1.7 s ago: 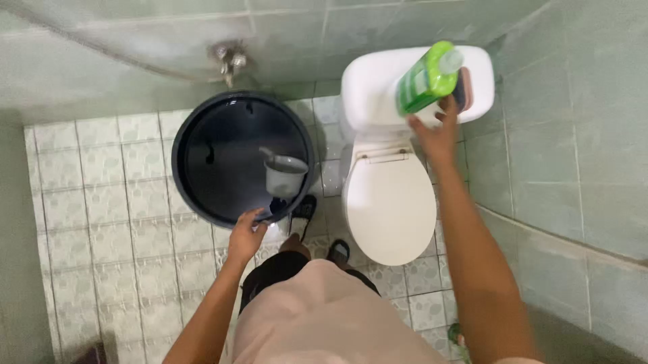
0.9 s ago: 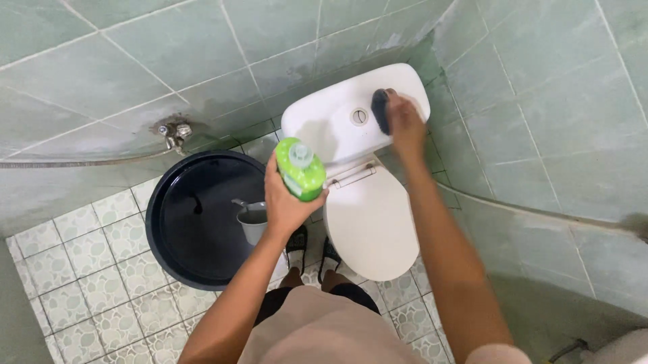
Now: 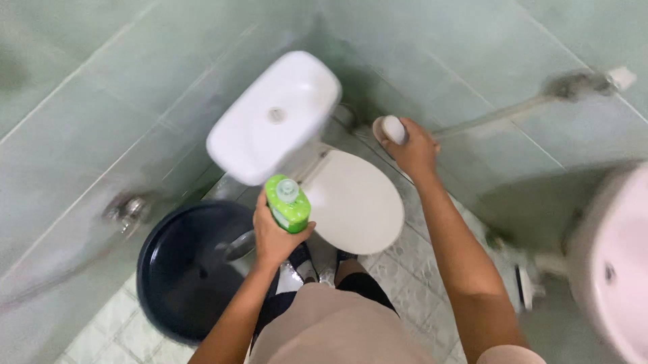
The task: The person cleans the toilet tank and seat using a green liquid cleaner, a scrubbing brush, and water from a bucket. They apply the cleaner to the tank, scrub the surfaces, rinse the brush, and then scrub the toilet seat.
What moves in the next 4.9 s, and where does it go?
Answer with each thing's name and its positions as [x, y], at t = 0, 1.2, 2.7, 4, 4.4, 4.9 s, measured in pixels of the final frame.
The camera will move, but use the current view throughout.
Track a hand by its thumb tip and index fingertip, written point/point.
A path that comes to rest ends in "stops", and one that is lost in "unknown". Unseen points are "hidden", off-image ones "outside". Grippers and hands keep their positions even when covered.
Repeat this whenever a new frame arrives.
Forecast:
green cleaner bottle: [287, 204] [600, 266] [605, 257] outside outside outside
scrubbing brush with white handle: [391, 130] [639, 298] [639, 298] outside outside outside
left hand: [313, 227]/[269, 189] [614, 301]/[586, 241] [612, 298]/[595, 228] outside outside outside
right hand: [383, 142]/[402, 118] outside outside outside [641, 283]/[636, 271] outside

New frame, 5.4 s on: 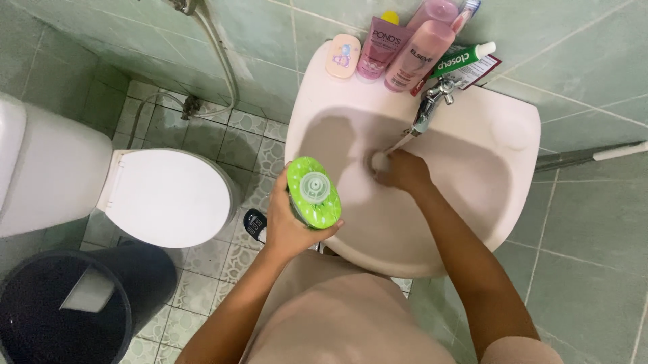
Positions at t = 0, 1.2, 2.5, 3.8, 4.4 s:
green cleaner bottle: [313, 194] [312, 201] [312, 202] [320, 204] [340, 172]
scrubbing brush with white handle: [381, 165] [395, 174] stops
green Closeup toothpaste tube: [461, 60] [461, 60] [459, 49] [464, 88] [464, 88]
left hand: [341, 226]/[293, 166] [340, 230]/[290, 169] [336, 229]/[290, 171] [339, 233]/[297, 171] [368, 211]/[317, 146]
right hand: [376, 176]/[390, 159] [397, 119]/[390, 124] [466, 55]/[468, 57] [448, 126]/[453, 117] [426, 106]/[456, 91]

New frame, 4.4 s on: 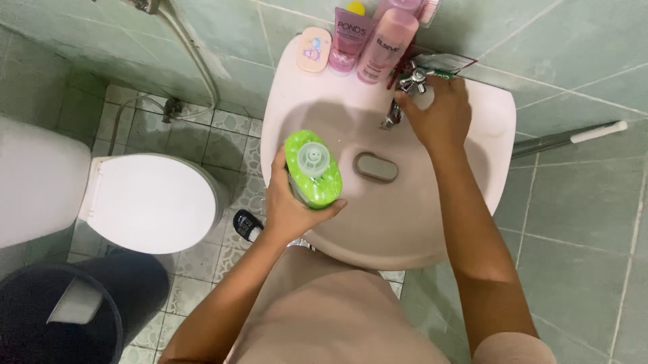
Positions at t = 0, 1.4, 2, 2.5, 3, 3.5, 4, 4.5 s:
green cleaner bottle: [312, 170] [278, 197] stops
scrubbing brush with white handle: [376, 167] [376, 167] [370, 146] [381, 140] [367, 161] stops
left hand: [343, 207]/[287, 145] [312, 226]/[257, 172] stops
right hand: [397, 98]/[426, 82] [363, 122]/[355, 128] [368, 161]/[379, 139] [375, 156]/[391, 132] [363, 120]/[357, 124] [418, 122]/[417, 122] [404, 92]/[427, 67] [400, 144]/[397, 146]

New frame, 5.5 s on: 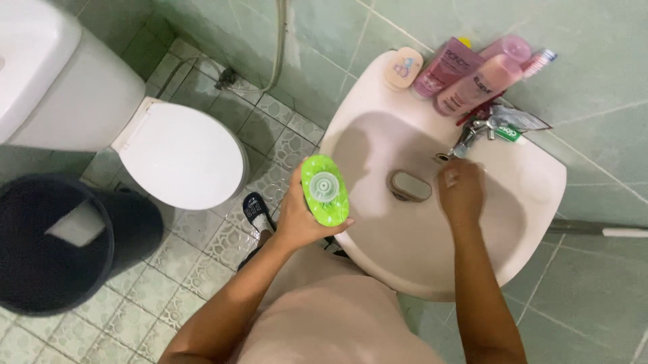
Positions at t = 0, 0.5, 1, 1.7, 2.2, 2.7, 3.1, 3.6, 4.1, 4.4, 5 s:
green cleaner bottle: [324, 191] [258, 190] [73, 205] outside outside [20, 126] [12, 109] [161, 99] [415, 167] [410, 176] [420, 192]
scrubbing brush with white handle: [410, 185] [438, 182] [401, 138] [203, 78] [194, 64] [200, 99] [210, 156] [261, 271] [388, 349] [440, 320] [93, 58]
left hand: [352, 225]/[306, 159] [266, 223]/[210, 181] [55, 231]/outside outside outside outside outside [133, 118]/[97, 62] [399, 192]/[400, 132] [399, 201]/[405, 148] [68, 159]/[55, 138]
right hand: [441, 174]/[449, 167] [446, 202]/[452, 181] [406, 149]/[417, 142] [218, 96]/[235, 71] [214, 83]/[232, 60] [225, 122]/[246, 105] [236, 179]/[261, 167] [277, 286]/[304, 285] [380, 355]/[411, 362] [430, 331]/[458, 333] [132, 61]/[148, 37]

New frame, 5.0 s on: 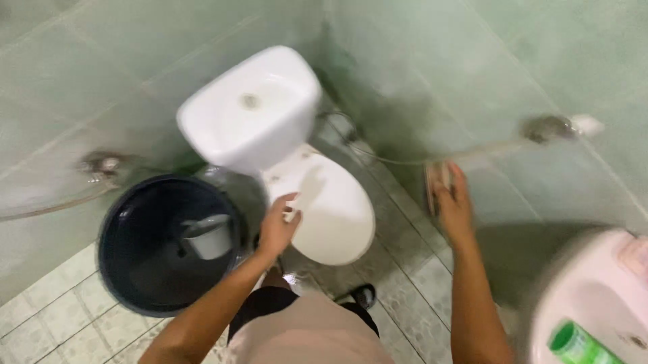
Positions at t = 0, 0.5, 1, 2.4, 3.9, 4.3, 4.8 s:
green cleaner bottle: [584, 347] [584, 347] [584, 347] [584, 347] outside outside hidden
scrubbing brush with white handle: [438, 187] [238, 124] [294, 71] hidden [260, 102] stops
left hand: [302, 217]/[300, 196] [174, 203]/[166, 191] [184, 205]/[184, 193] [507, 337]/[524, 310] [518, 341]/[530, 313] [391, 253]/[389, 233] [222, 172]/[220, 158]
right hand: [434, 181]/[446, 162] [239, 125]/[238, 105] [270, 81]/[284, 68] outside outside outside [285, 109]/[296, 87]

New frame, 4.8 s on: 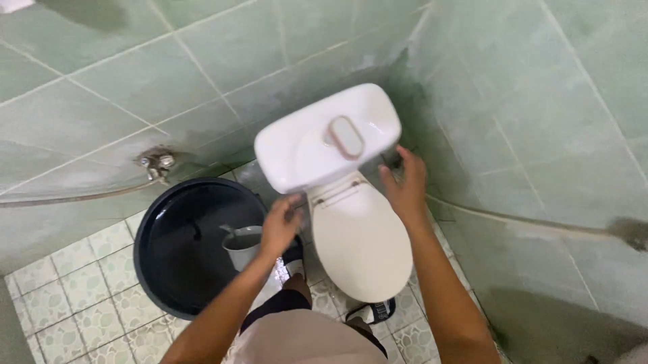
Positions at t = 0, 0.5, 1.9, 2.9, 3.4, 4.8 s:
scrubbing brush with white handle: [345, 136] [348, 119] [291, 118] [387, 118] [376, 123] [305, 125]
left hand: [301, 215]/[300, 198] [282, 179]/[264, 149] [279, 181]/[264, 153] [279, 181]/[263, 150] [279, 183]/[263, 151] [267, 184]/[252, 163]
right hand: [384, 168]/[401, 147] [339, 129]/[354, 107] [293, 122]/[296, 100] [372, 127]/[384, 105] [363, 134]/[377, 114] [313, 135]/[314, 111]

